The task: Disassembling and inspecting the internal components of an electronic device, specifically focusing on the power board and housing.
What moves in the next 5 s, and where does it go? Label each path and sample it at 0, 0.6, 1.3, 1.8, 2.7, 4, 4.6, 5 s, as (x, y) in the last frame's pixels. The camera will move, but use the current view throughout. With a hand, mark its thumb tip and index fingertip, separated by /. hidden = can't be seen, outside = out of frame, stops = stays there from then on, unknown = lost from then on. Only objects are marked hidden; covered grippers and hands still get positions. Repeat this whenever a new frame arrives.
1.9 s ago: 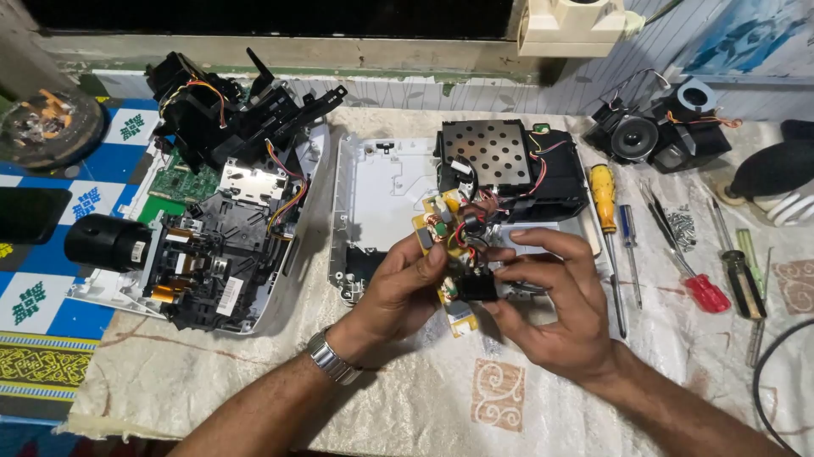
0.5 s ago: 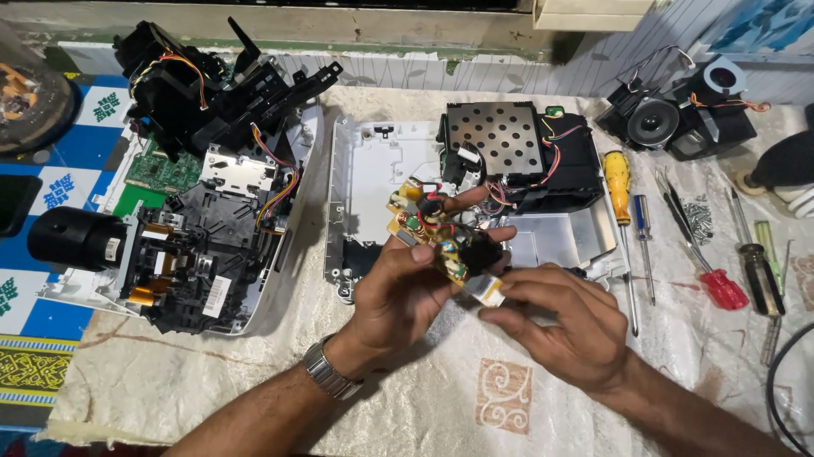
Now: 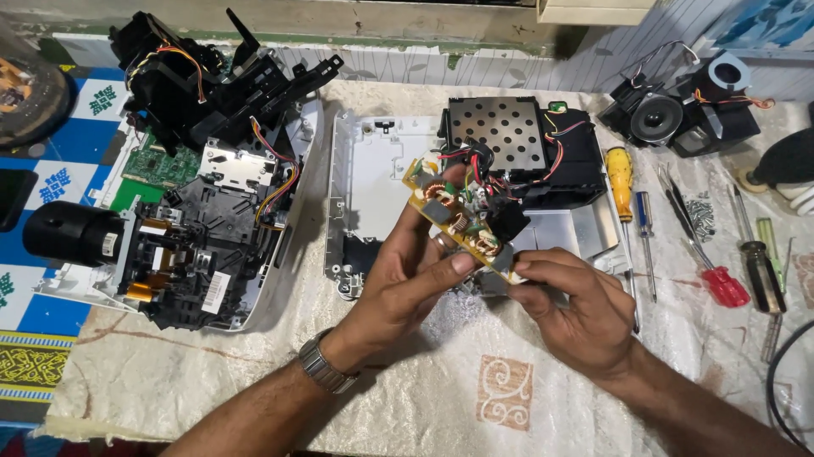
left hand: (468, 261)/(456, 171) (476, 265)/(454, 170) (472, 263)/(454, 170) (468, 260)/(450, 170) (465, 259)/(457, 167) (465, 260)/(458, 165) (481, 274)/(483, 227) (477, 278)/(483, 217)
right hand: (514, 292)/(527, 267) (504, 293)/(518, 268) (496, 295)/(519, 266) (490, 290)/(517, 265) (481, 291)/(512, 259) (484, 296)/(559, 228) (499, 283)/(529, 239) (503, 284)/(539, 246)

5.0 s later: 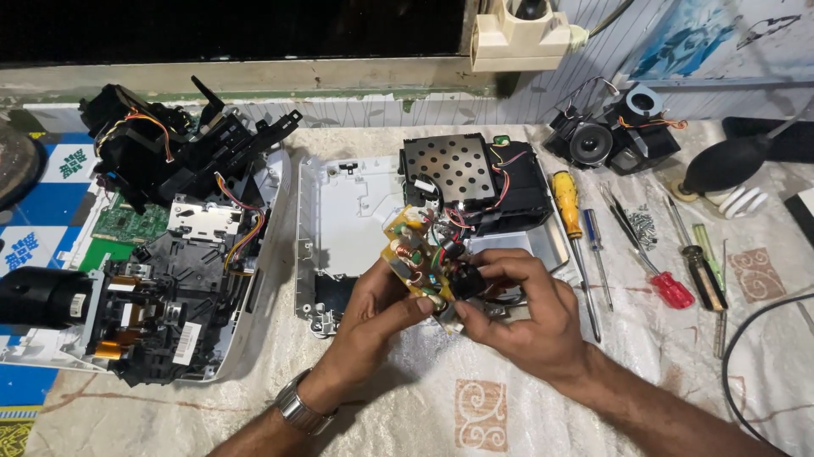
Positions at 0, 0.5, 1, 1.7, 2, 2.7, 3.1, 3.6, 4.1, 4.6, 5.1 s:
yellow and green power circuit board: (425, 264) (429, 267) (436, 261) (438, 266) (448, 274) (452, 282) (454, 284) (455, 286) (455, 284) (460, 276) (454, 270)
left hand: (433, 302)/(437, 244) (432, 294)/(437, 238) (435, 295)/(421, 217) (455, 304)/(429, 228) (452, 309)/(438, 239) (458, 313)/(440, 248) (458, 314)/(439, 251) (459, 321)/(436, 246) (460, 322)/(433, 242) (453, 319)/(428, 230) (438, 289)/(433, 235)
right hand: (462, 305)/(490, 267) (470, 302)/(489, 261) (480, 290)/(493, 262) (485, 289)/(504, 246) (489, 291)/(504, 252) (504, 275)/(504, 262) (507, 270)/(510, 262) (522, 255)/(512, 253) (496, 274)/(515, 236) (519, 255)/(523, 233) (511, 259)/(520, 240)

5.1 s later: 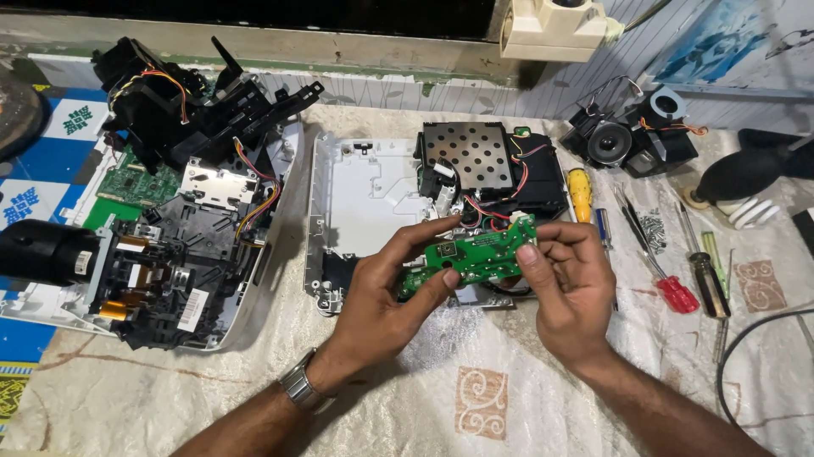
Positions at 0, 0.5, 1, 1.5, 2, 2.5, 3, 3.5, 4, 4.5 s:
yellow and green power circuit board: (471, 258) (466, 253) (468, 254) (486, 260) (491, 255) (489, 253) (481, 253) stops
left hand: (456, 275)/(455, 220) (440, 258)/(444, 204) (443, 263)/(449, 216) (458, 282)/(464, 250) (448, 278)/(468, 270) (434, 269)/(460, 267) (428, 260)/(450, 263) (432, 269)/(440, 262) (431, 275)/(437, 263) (433, 275)/(453, 255)
right hand: (527, 252)/(537, 234) (548, 247)/(534, 231) (539, 252)/(527, 238) (559, 248)/(543, 239) (565, 254)/(546, 243) (532, 267)/(550, 225) (508, 277)/(540, 251) (508, 286)/(545, 247) (510, 281)/(540, 254) (510, 279)/(532, 251)

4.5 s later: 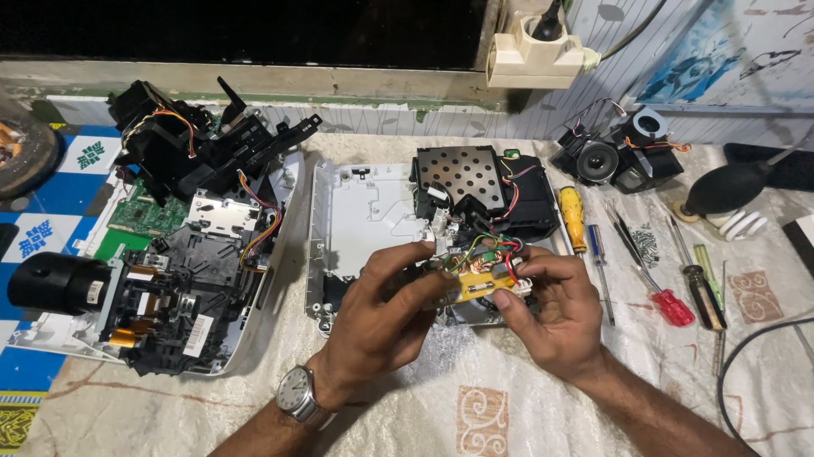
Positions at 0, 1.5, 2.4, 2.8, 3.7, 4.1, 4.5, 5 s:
yellow and green power circuit board: (476, 278) (480, 271) (210, 116) (231, 125) (220, 145) stops
left hand: (429, 296)/(447, 276) (464, 306)/(454, 255) (225, 136)/(191, 123) (241, 147)/(209, 127) (381, 252)/(398, 230) (440, 327)/(427, 313) (412, 308)/(414, 308) (407, 323)/(421, 292)
right hand: (505, 297)/(524, 269) (512, 293)/(532, 258) (505, 281)/(513, 251) (503, 278)/(508, 250) (544, 252)/(530, 258) (533, 262)/(519, 278) (513, 267)/(506, 300) (500, 276)/(501, 302)

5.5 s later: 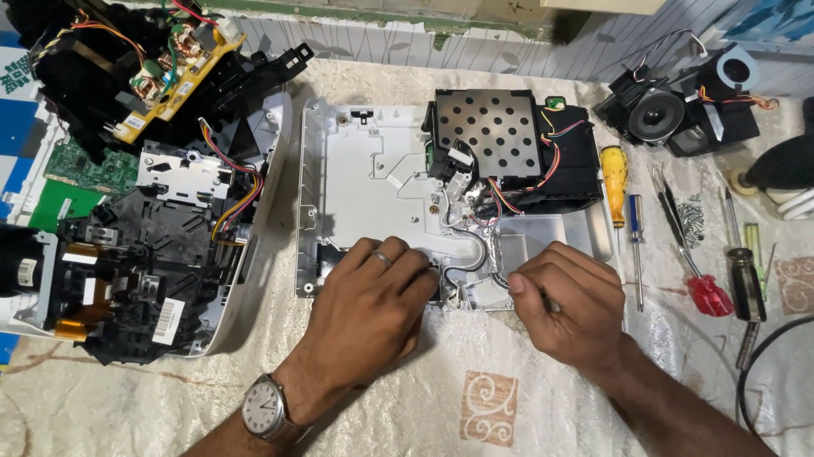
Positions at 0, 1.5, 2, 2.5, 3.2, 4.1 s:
left hand: (412, 301)/(428, 280) (433, 294)/(439, 285) (427, 293)/(444, 283) (429, 292)/(439, 292) (406, 321)/(429, 276) (427, 298)/(444, 279)
right hand: (514, 272)/(520, 292) (517, 270)/(530, 301) (624, 186)/(627, 198) (631, 167)/(614, 151) (615, 172)/(597, 160) (607, 200)/(627, 172)

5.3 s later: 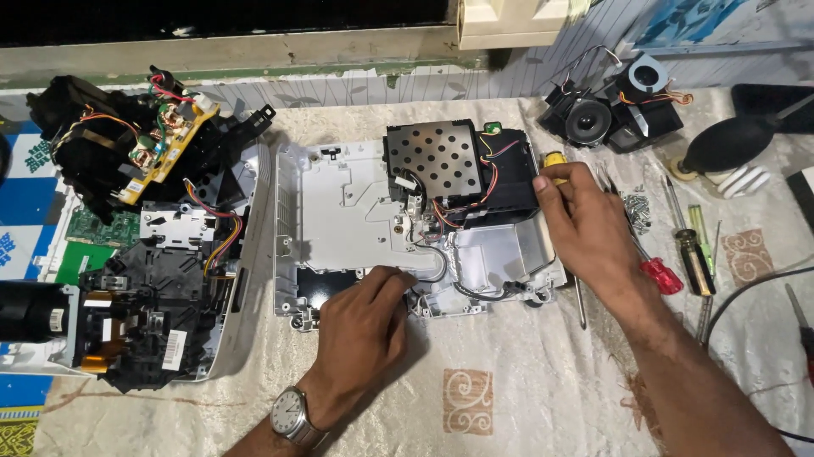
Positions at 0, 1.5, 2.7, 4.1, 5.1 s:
yellow-handled screwdriver: (562, 209) (562, 209) (563, 210) (573, 182) (611, 103)
left hand: (393, 300)/(413, 288) (396, 307)/(410, 298) (403, 313)/(414, 308) (436, 357)/(442, 360) (414, 258)/(432, 218)
right hand: (542, 184)/(543, 181) (544, 192)/(538, 177) (552, 174)/(547, 167) (572, 181)/(594, 137) (660, 58)/outside

